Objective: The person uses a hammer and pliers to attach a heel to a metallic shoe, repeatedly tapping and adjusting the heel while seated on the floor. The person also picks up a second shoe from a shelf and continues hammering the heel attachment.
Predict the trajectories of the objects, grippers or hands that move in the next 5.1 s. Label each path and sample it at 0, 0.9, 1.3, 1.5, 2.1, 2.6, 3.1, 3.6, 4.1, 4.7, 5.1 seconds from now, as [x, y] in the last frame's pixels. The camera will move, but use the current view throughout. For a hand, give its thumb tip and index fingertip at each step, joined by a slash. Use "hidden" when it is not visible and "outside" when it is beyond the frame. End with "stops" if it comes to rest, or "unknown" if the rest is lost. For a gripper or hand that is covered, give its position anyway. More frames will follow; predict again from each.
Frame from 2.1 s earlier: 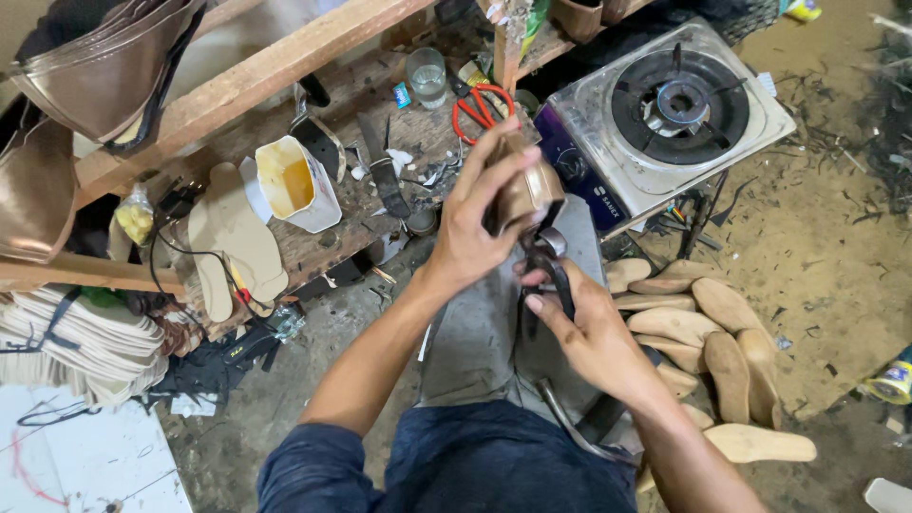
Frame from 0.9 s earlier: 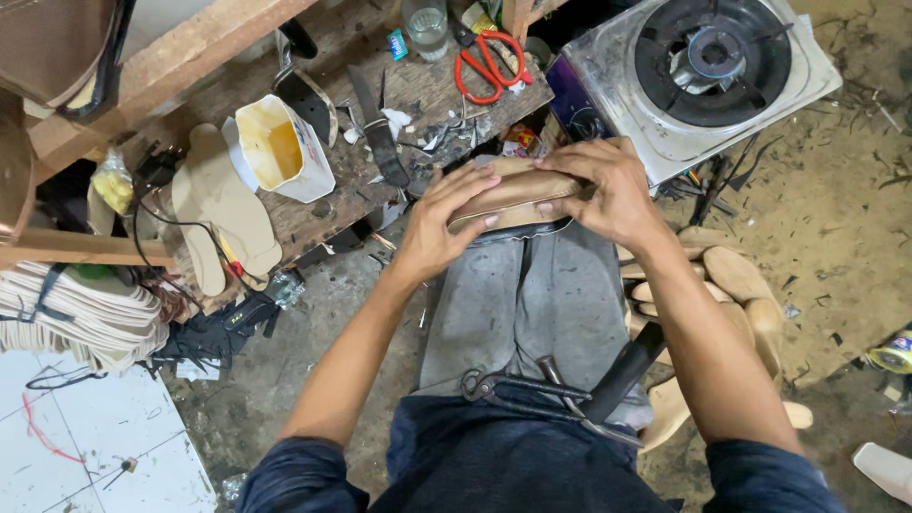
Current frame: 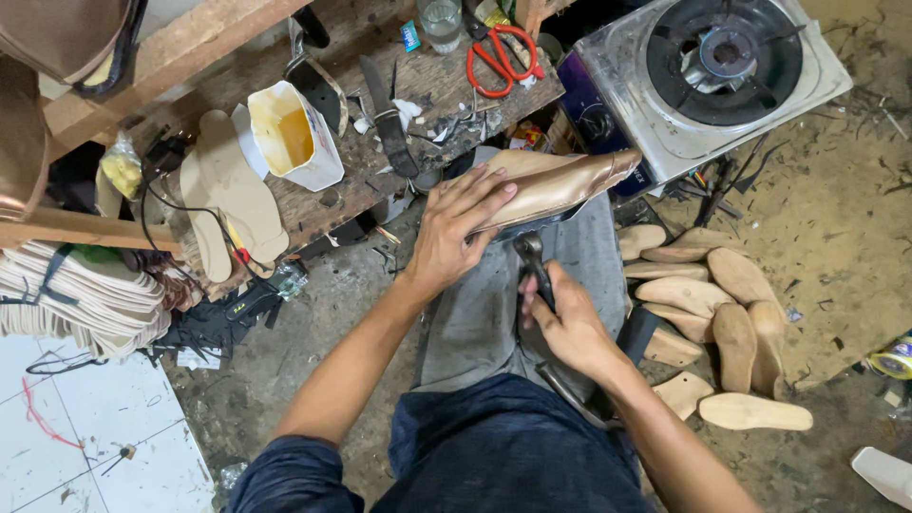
black metal pliers: [539, 275] [529, 261] [532, 248] [567, 239] [566, 232] [577, 225] [586, 221] [598, 219] [600, 216] [589, 225] [513, 358]
black-handled cobbler's hammer: [613, 379] [613, 379] [613, 379] [613, 379] [613, 379] [613, 379] [613, 379] [613, 379] [613, 379] [613, 379] [608, 398]
left hand: [497, 231]/[512, 186] [496, 233]/[514, 189] [518, 206]/[522, 162] [519, 209]/[528, 165] [539, 206]/[551, 156] [535, 207]/[554, 151] [546, 196]/[557, 143] [547, 197]/[556, 146] [557, 197]/[568, 146] [562, 186]/[564, 158] [546, 211]/[554, 149]
right hand: [527, 300]/[532, 289] [520, 268]/[537, 264] [526, 265]/[539, 253] [580, 285]/[579, 253] [584, 257]/[583, 241] [599, 258]/[597, 234] [608, 254]/[603, 226] [596, 245]/[596, 227] [607, 243]/[604, 227] [592, 259]/[588, 244] [604, 370]/[581, 340]

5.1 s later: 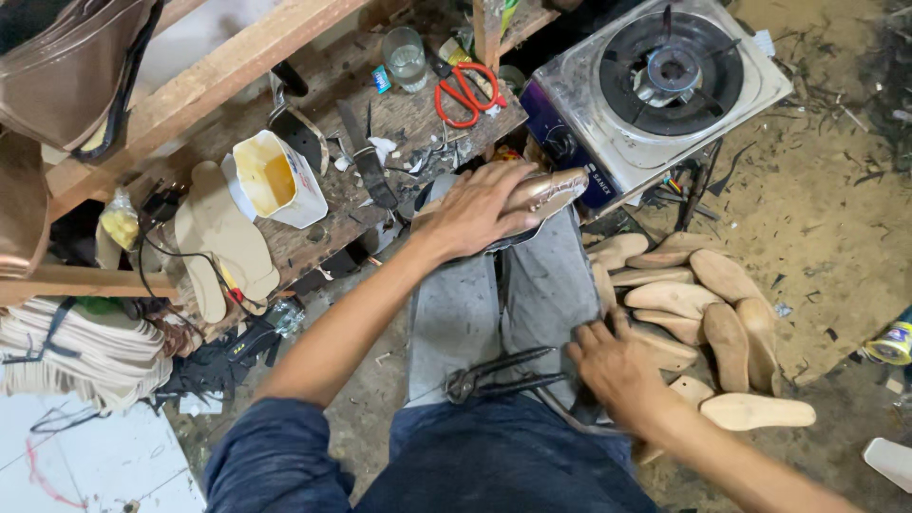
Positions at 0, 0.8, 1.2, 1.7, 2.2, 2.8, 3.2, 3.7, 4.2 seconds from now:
metallic bronze shoe on a last: [524, 195] [524, 225] [515, 224] [516, 226] [517, 225] [515, 225] [512, 225] [518, 217] [519, 221]
black-handled cobbler's hammer: [587, 402] [766, 342] [600, 266] [619, 261] [627, 240] [554, 259] [621, 277] [531, 252] [586, 299]
left hand: [521, 228]/[523, 170] [509, 251]/[527, 199] [504, 251]/[520, 203] [505, 249]/[518, 203] [504, 249]/[518, 203] [483, 254]/[474, 196] [465, 245]/[459, 206] stops
right hand: [596, 379]/[570, 351] [666, 296]/[685, 266] [564, 269]/[575, 265] [579, 262]/[584, 261] [592, 249]/[585, 264] [538, 273]/[550, 272] [575, 282]/[579, 273] [523, 279]/[531, 272] [529, 281]/[530, 268]

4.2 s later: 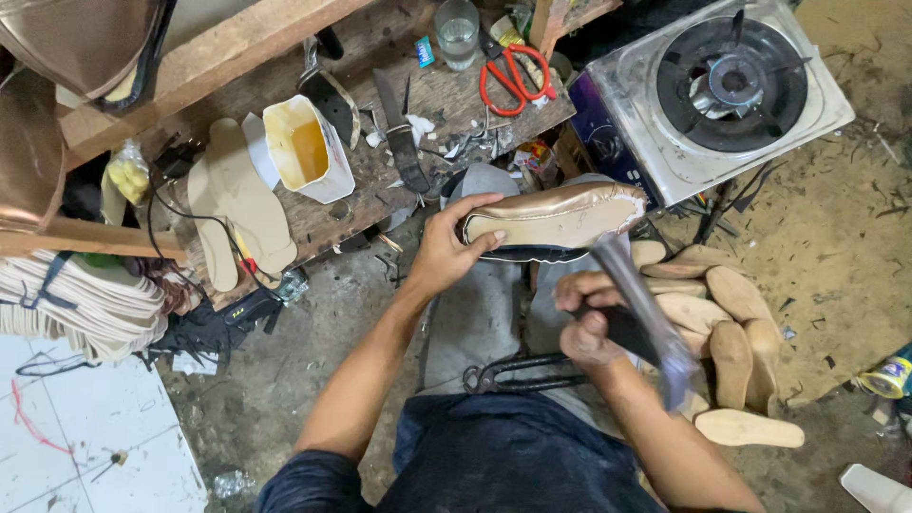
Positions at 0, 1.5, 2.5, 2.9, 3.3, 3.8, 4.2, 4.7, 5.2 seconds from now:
metallic bronze shoe on a last: [553, 221] [549, 222] [553, 220] [560, 237] [560, 237] [561, 239] [566, 236] [551, 239] [612, 184]
black-handled cobbler's hammer: [638, 322] [721, 259] [601, 284] [636, 262] [623, 267] [672, 247] [691, 253] [639, 396] [639, 429]
left hand: [498, 239]/[499, 197] [497, 238]/[495, 196] [500, 248]/[500, 200] [549, 268]/[577, 199] [546, 268]/[574, 202] [541, 272]/[570, 206] [541, 271]/[568, 204] [505, 287]/[508, 215] [588, 226]/[637, 146]
right hand: [566, 289]/[567, 274] [667, 252]/[644, 272] [575, 293]/[586, 274] [632, 272]/[640, 232] [624, 281]/[643, 243] [647, 273]/[660, 248] [654, 273]/[675, 271] [639, 392]/[636, 370] [517, 381]/[523, 356]

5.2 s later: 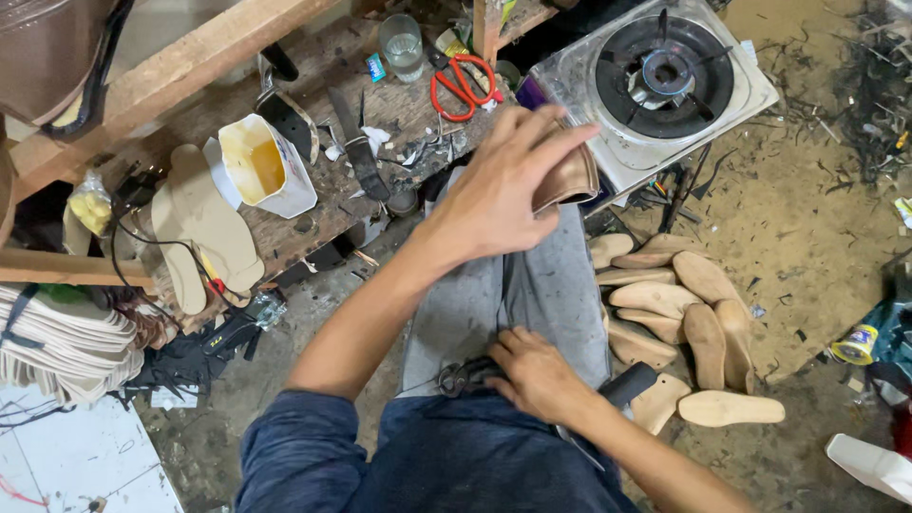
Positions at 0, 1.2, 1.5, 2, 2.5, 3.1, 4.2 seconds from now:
metallic bronze shoe on a last: [556, 174] [511, 204] [519, 199] [520, 200] [523, 196] [525, 198] [517, 205]
black metal pliers: [482, 375] [525, 256] [525, 252] [557, 231] [569, 228] [549, 290] [505, 272]
left hand: [539, 216]/[572, 136] [490, 229]/[499, 200] [509, 219]/[507, 185] [515, 216]/[522, 178] [531, 210]/[547, 166] [539, 215]/[545, 167] [472, 263]/[491, 212]
right hand: [492, 377]/[495, 351] [514, 267]/[523, 264] [515, 264]/[527, 260] [558, 263]/[564, 246] [573, 258]/[579, 244] [532, 296]/[528, 291] [504, 291]/[514, 278]

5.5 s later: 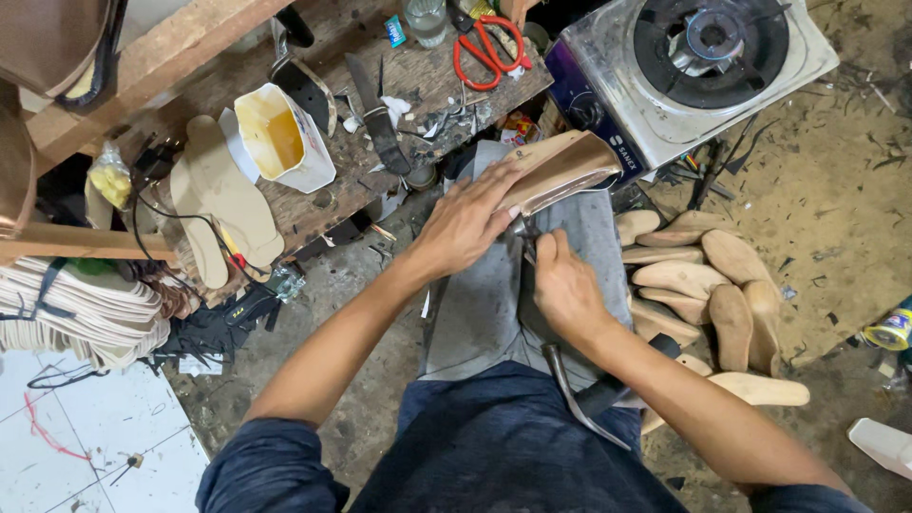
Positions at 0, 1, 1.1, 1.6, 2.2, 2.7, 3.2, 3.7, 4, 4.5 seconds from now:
metallic bronze shoe on a last: [544, 177] [542, 181] [541, 176] [546, 175] [560, 171] [563, 168] [560, 206] [564, 210] [565, 206] [572, 208]
black metal pliers: [529, 248] [534, 241] [539, 260] [555, 304] [618, 213] [527, 365] [511, 368] stops
black-handled cobbler's hammer: [596, 396] [596, 396] [596, 396] [596, 396] [596, 396] [596, 396] [616, 402] [657, 240] [627, 251] [613, 274]
left hand: [506, 214]/[514, 168] [510, 206]/[520, 165] [508, 204]/[520, 162] [529, 193]/[538, 155] [556, 192]/[575, 148] [582, 180]/[588, 136] [513, 242]/[520, 190] [521, 246]/[528, 199] [523, 246]/[530, 198] [529, 251]/[531, 201]
right hand: [546, 264]/[548, 249] [527, 267]/[531, 256] [522, 282]/[518, 272] [547, 316]/[542, 310] [607, 239]/[616, 220] [533, 373]/[536, 355] [654, 410]/[634, 378] [629, 259]/[637, 259] [606, 271]/[616, 271] [583, 285]/[598, 280]

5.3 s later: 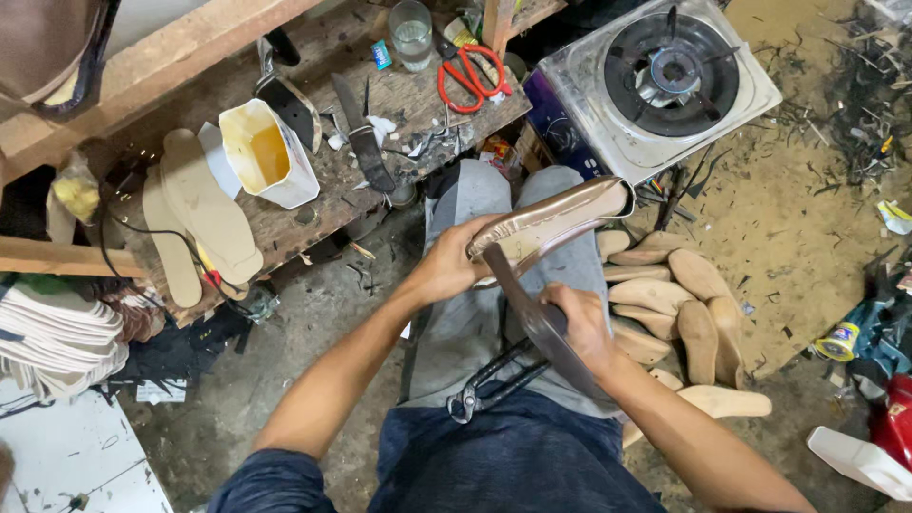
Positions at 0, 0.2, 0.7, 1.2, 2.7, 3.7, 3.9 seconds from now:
metallic bronze shoe on a last: [547, 225] [544, 223] [540, 225] [538, 226] [533, 281] [522, 270] [564, 262]
black-handled cobbler's hammer: [544, 322] [584, 298] [637, 263] [621, 255] [563, 398] stops
left hand: [505, 266]/[507, 217] [503, 265]/[506, 217] [505, 264]/[503, 218] [498, 263]/[499, 218] [539, 315]/[523, 237] [533, 254]/[511, 188] [541, 247]/[529, 185]
right hand: [527, 314]/[541, 294] [557, 298]/[559, 289] [605, 274]/[611, 266] [595, 275]/[606, 274] [542, 284]/[538, 255] [561, 300]/[537, 248] [605, 296]/[537, 275]

